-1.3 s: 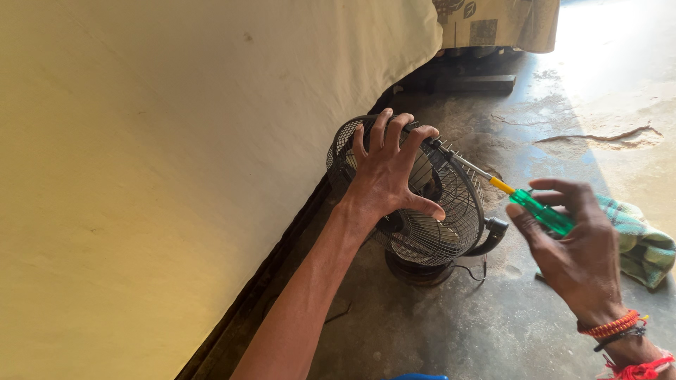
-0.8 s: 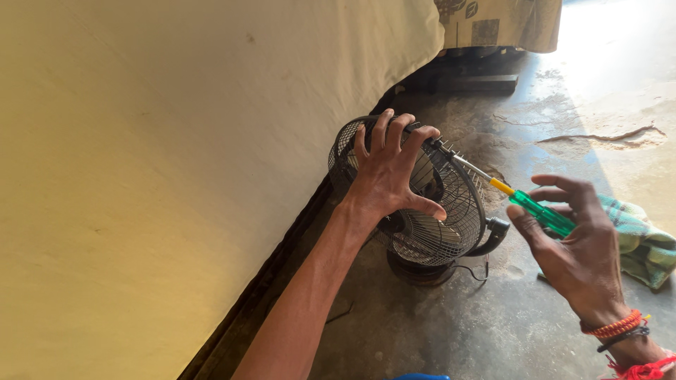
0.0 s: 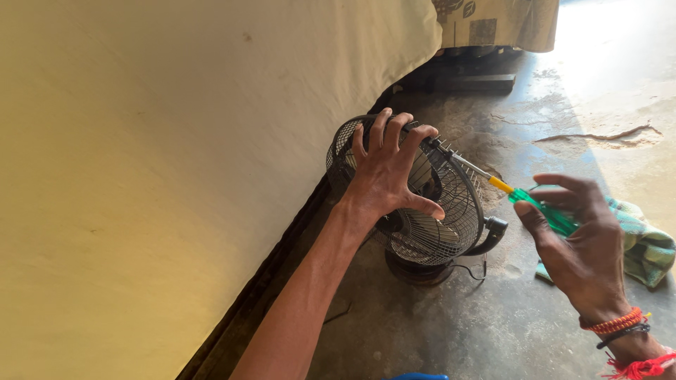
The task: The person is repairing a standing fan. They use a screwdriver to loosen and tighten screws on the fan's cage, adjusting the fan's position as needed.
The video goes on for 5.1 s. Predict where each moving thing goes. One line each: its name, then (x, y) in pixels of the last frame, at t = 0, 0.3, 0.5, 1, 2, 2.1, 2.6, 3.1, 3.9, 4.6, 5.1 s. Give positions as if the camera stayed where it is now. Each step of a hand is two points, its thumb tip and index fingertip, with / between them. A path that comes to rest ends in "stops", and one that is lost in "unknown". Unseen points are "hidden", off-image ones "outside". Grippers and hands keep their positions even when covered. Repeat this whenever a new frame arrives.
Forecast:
right hand: (520, 206)/(540, 178) (519, 206)/(518, 192) (512, 207)/(536, 178) (516, 206)/(539, 177) (521, 204)/(547, 171) (516, 209)/(547, 171) (511, 209)/(542, 175) (516, 206)/(555, 169) (523, 203)/(535, 177) (519, 204)/(543, 176) (513, 206)/(547, 174)

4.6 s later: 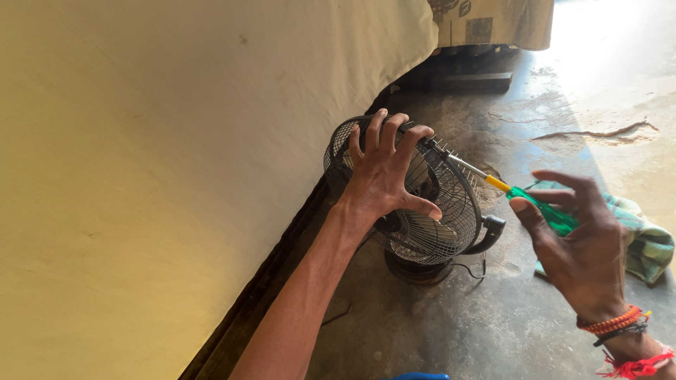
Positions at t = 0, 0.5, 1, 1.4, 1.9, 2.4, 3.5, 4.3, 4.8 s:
right hand: (518, 204)/(541, 176) (512, 206)/(545, 173) (517, 202)/(544, 176) (520, 201)/(538, 178) (519, 202)/(521, 194) (517, 208)/(516, 206) (511, 209)/(517, 191) (511, 205)/(515, 189) (514, 211)/(512, 195)

